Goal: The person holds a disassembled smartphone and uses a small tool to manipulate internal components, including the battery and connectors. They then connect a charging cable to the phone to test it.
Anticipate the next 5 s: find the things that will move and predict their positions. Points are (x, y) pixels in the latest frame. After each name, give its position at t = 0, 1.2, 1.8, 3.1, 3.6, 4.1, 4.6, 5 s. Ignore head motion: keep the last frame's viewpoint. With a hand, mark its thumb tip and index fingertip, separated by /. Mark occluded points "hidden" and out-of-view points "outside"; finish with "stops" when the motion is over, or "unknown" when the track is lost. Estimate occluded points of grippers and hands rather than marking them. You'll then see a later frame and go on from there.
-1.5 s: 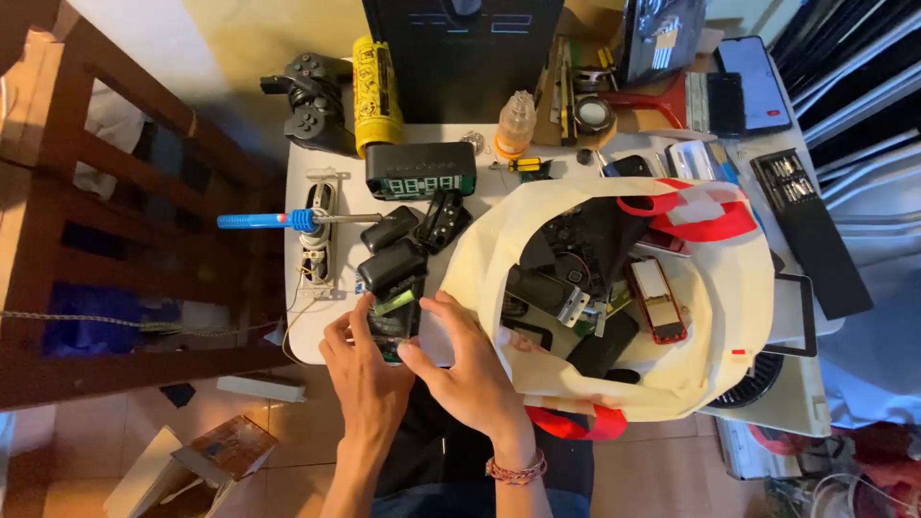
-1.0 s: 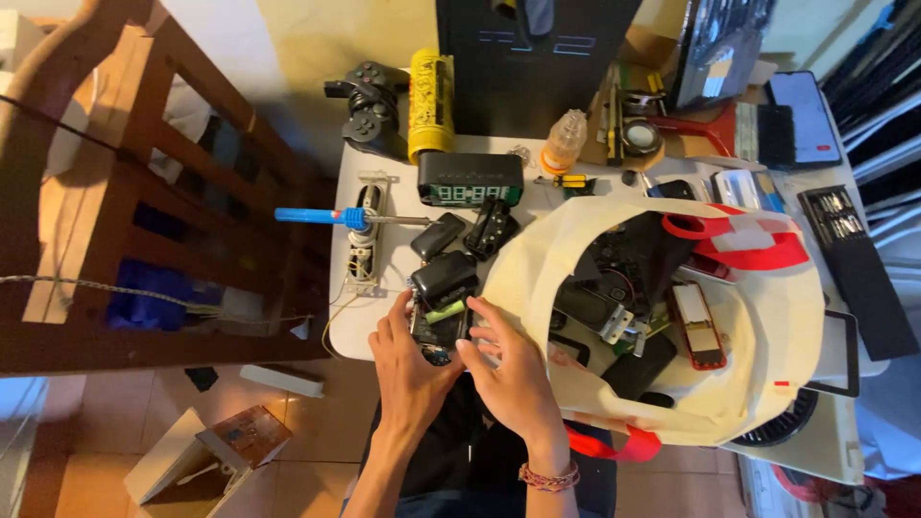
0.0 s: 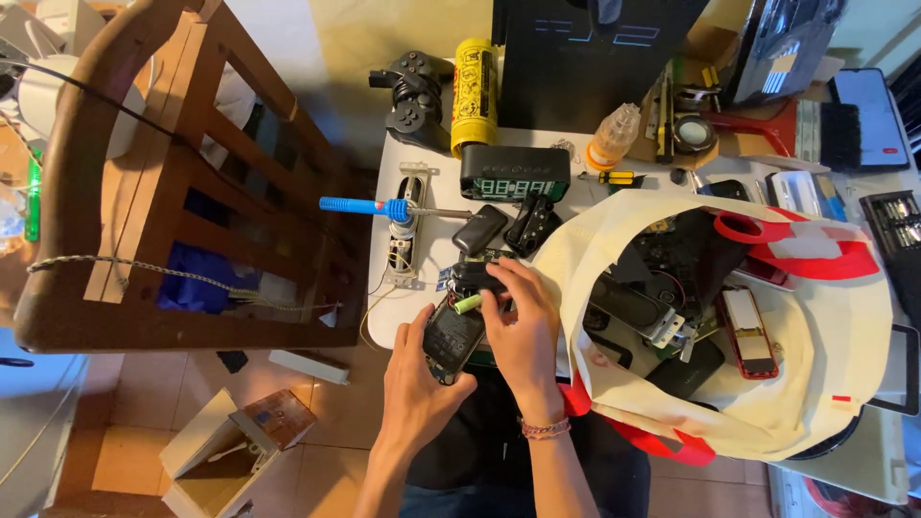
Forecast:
disassembled smartphone: (450, 340) (538, 314) (587, 338) (563, 388) (617, 379) (558, 366) (577, 372) (588, 369)
cream tote bag with red handles: (717, 328) (717, 328) (717, 328) (717, 328) (717, 328) (725, 311) (746, 291) (740, 279)
black earbud charging case: (478, 275) (474, 252) stops
left hand: (462, 376)/(432, 306) (540, 379)/(505, 298) (560, 366)/(553, 359) (537, 373)/(544, 370) (620, 378)/(601, 344) (561, 363)/(536, 325) (585, 372)/(561, 322) (595, 367)/(570, 328)
right hand: (486, 292)/(486, 267) (555, 331)/(567, 276) (612, 354)/(621, 299) (586, 386)/(579, 366) (680, 357)/(651, 341) (669, 338)/(682, 294) (710, 271)/(721, 206) (666, 298)/(685, 195)

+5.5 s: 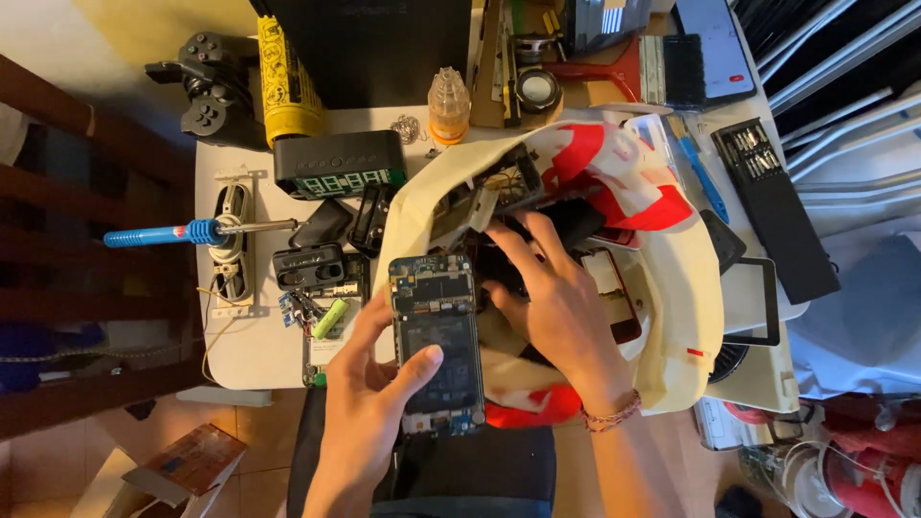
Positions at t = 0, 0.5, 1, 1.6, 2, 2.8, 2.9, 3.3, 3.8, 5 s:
disassembled smartphone: (437, 345) (365, 351) (376, 357) (380, 343) (384, 342) outside outside outside outside outside
cream tote bag with red handles: (550, 270) (559, 294) (560, 294) (567, 288) (563, 283) (534, 307) stops
left hand: (436, 348)/(425, 306) (363, 353)/(353, 327) (376, 360)/(368, 319) (379, 350)/(373, 307) (383, 349)/(372, 299) outside outside outside outside outside
right hand: (499, 282)/(487, 230) (477, 290)/(451, 247) (519, 248)/(501, 236) (546, 226)/(510, 207) (528, 231)/(505, 211) outside/(379, 474) outside outside outside outside

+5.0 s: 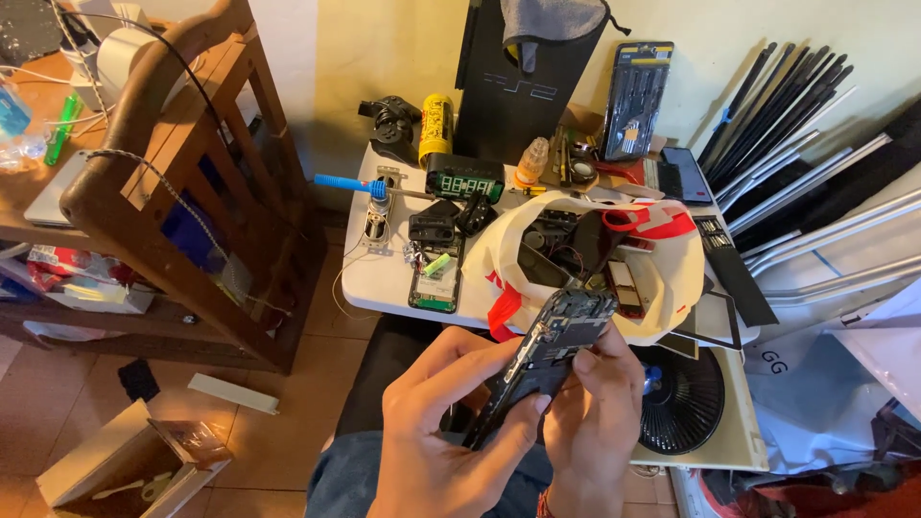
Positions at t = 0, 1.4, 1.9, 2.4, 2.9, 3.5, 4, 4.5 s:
disassembled smartphone: (535, 371) (551, 381) (554, 384) (560, 388) stops
left hand: (540, 396)/(536, 336) (552, 399)/(548, 356) (555, 403)/(549, 357) (562, 406)/(555, 360) (567, 411)/(566, 364) (566, 406)/(559, 361) (562, 410)/(557, 366) (563, 412)/(555, 368)
right hand: (579, 354)/(556, 324) (580, 374)/(569, 329) (584, 387)/(571, 348) (589, 394)/(587, 344) (594, 389)/(587, 336) (594, 396)/(573, 335) (589, 391)/(575, 341) (585, 391)/(570, 345)

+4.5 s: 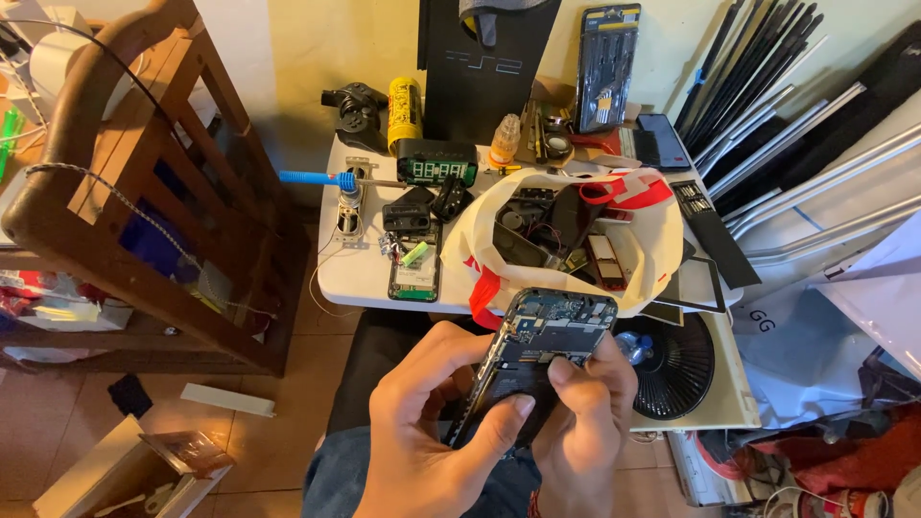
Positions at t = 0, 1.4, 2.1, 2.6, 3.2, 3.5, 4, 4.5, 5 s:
disassembled smartphone: (531, 374) (519, 372) (516, 361) (539, 340) (527, 326) (463, 313) (488, 301) (482, 300) (491, 303)
left hand: (530, 398)/(521, 352) (508, 369)/(506, 358) (494, 377)/(485, 355) (473, 362)/(494, 347) (530, 371)/(509, 364) (488, 351)/(475, 329) (462, 347)/(473, 344) (464, 346)/(467, 344) (471, 347)/(475, 348)
right hand: (557, 372)/(541, 326) (533, 360)/(518, 316) (561, 334)/(537, 305) (590, 315)/(559, 293) (587, 314)/(525, 293) (515, 360)/(497, 285) (516, 379)/(527, 280) (498, 393)/(518, 274) (535, 398)/(530, 275)

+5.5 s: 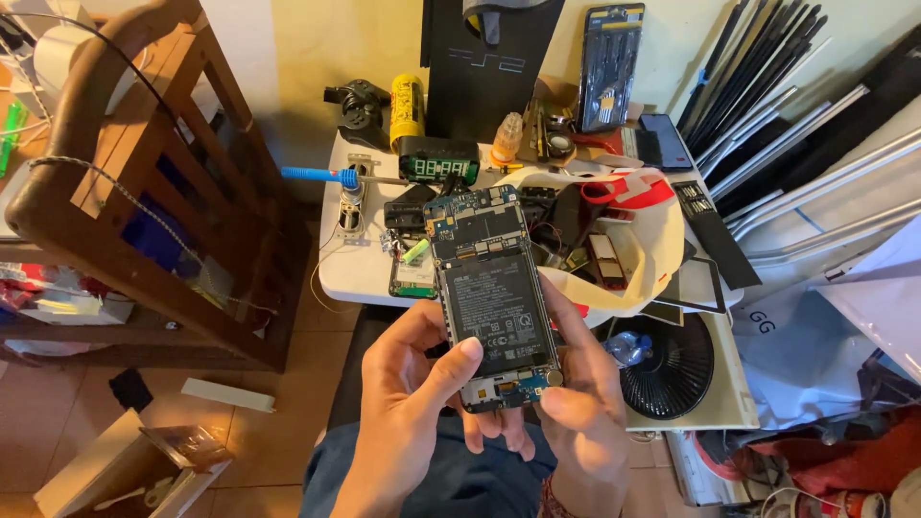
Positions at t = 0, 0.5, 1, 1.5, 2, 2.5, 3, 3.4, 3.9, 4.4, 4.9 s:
disassembled smartphone: (492, 298) (488, 297) (487, 265) (506, 255) (476, 247) (469, 251) (443, 218) (446, 203) (462, 196) (466, 208) (468, 213)
left hand: (474, 340)/(474, 344) (475, 337)/(471, 335) (493, 294)/(486, 267) (504, 271)/(499, 268) (486, 252)/(474, 237) (476, 259)/(471, 251) (457, 224)/(446, 216) (457, 211)/(449, 206) (476, 209)/(463, 200) (476, 214)/(469, 205) (478, 217)/(470, 207)
right hand: (544, 390)/(528, 270) (544, 379)/(528, 278) (523, 319)/(508, 247) (580, 265)/(578, 240) (500, 300)/(480, 293) (490, 280)/(481, 286) (520, 245)/(520, 233) (544, 225)/(542, 193) (530, 252)/(523, 267) (479, 225)/(474, 222) (494, 232)/(490, 231)

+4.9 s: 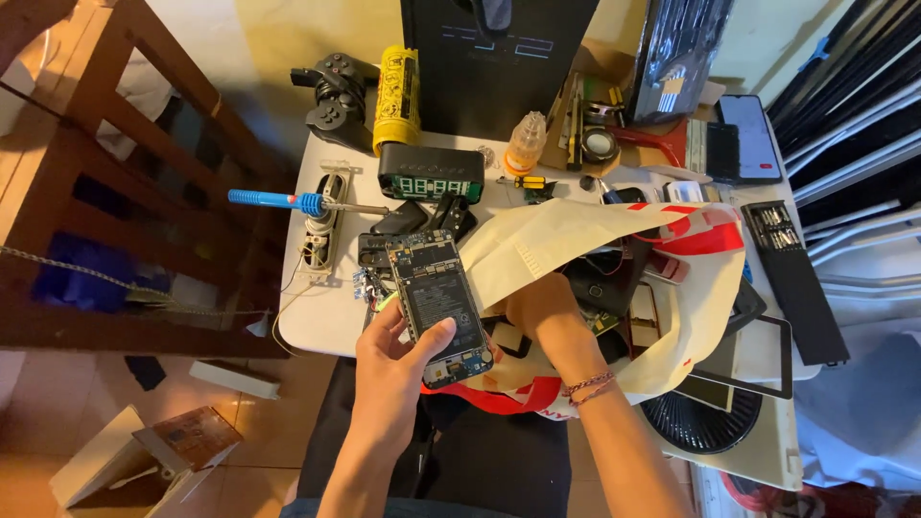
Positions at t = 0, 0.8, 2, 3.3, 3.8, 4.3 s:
disassembled smartphone: (439, 308) (444, 313) (425, 365) outside outside outside
small black phone speaker module: hidden hidden (549, 405) outside outside outside
left hand: (450, 322)/(445, 292) (453, 325)/(449, 294) (443, 400)/(434, 350) outside outside outside
right hand: (492, 284)/(490, 277) (516, 299)/(516, 294) (569, 383)/(562, 408) outside outside outside

